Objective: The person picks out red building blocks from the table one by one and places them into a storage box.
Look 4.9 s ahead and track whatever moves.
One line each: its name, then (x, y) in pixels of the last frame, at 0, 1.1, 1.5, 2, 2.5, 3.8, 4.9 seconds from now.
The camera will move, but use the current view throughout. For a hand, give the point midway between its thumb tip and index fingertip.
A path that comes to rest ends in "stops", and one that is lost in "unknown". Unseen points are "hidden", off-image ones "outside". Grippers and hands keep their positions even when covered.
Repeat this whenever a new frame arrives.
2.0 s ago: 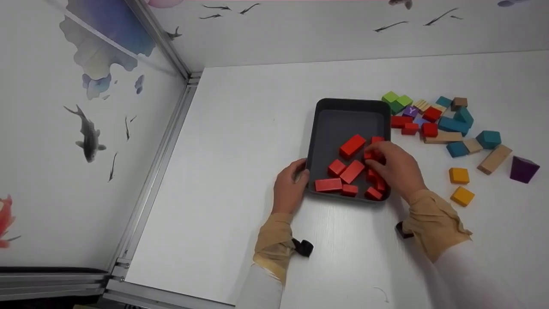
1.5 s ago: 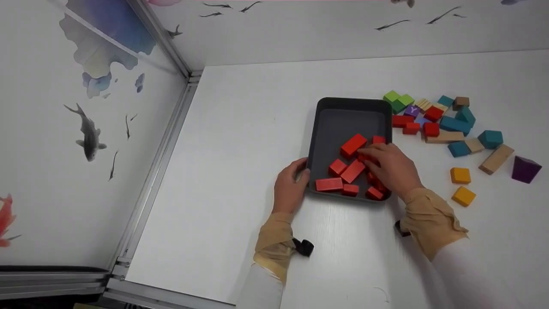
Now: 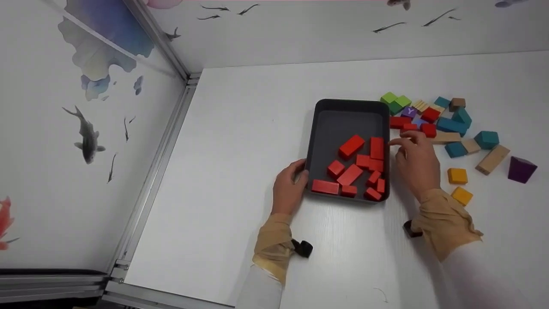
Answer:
red cube block: (429, 130) (427, 129) (432, 132) (397, 143) hidden (369, 149) (362, 150)
right hand: (398, 148) (417, 137) (417, 140) (411, 144) (391, 149) (370, 151) (367, 155)

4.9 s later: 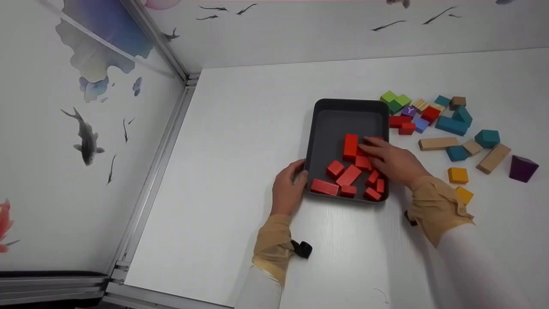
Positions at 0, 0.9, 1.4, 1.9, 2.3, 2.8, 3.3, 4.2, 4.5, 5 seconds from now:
small red block: (407, 129) (407, 129) (407, 129) (402, 126) (406, 127) (406, 127) (407, 130) (405, 147) (408, 148) (411, 147)
right hand: (366, 155) (369, 155) (375, 146) (388, 135) (391, 135) (390, 134) (393, 132) (401, 148) (404, 146) (405, 143)

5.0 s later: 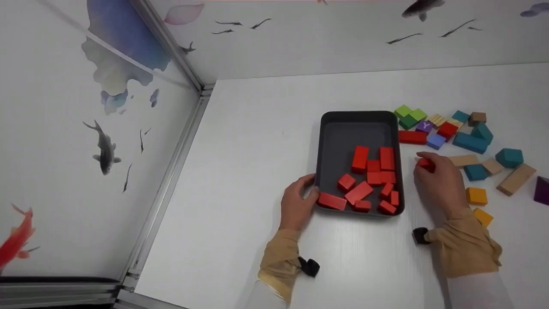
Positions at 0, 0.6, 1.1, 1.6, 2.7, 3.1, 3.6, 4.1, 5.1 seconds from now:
small red block: (425, 164) (420, 149) (399, 136) (331, 171) (324, 186) stops
long red block: (413, 137) (413, 137) (413, 137) (413, 137) (413, 137) (413, 137) (413, 137) (412, 137) (408, 151)
right hand: (420, 160) (421, 143) (402, 135) (338, 167) (332, 184) (344, 167) (407, 143) (413, 141) (408, 151)

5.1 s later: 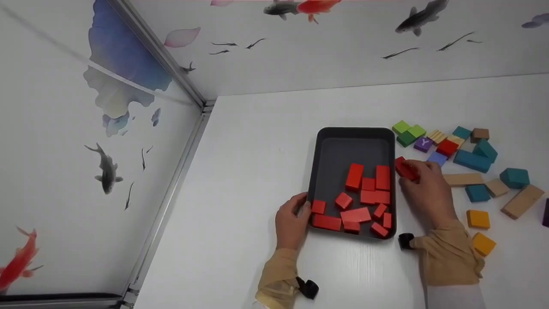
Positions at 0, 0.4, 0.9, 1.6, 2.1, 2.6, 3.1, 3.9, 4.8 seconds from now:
long red block: (407, 169) (403, 178) (402, 179) (401, 163) (348, 174) (330, 193) (330, 199) (332, 202) (330, 205)
right hand: (405, 169) (401, 178) (404, 182) (402, 163) (350, 177) (333, 195) (332, 202) stops

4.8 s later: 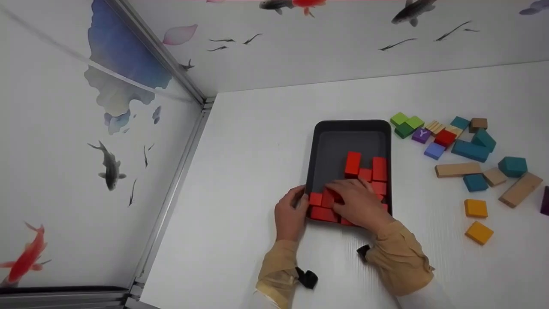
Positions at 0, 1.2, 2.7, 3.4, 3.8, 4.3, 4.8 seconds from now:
red cube block: (444, 138) (444, 138) (439, 136) (425, 159) (425, 152) (388, 154) (352, 173)
light blue square block: (434, 150) (434, 150) (434, 150) (409, 168) stops
right hand: (333, 195) (427, 148) (424, 144) (417, 155) (420, 147) (383, 154) (354, 175)

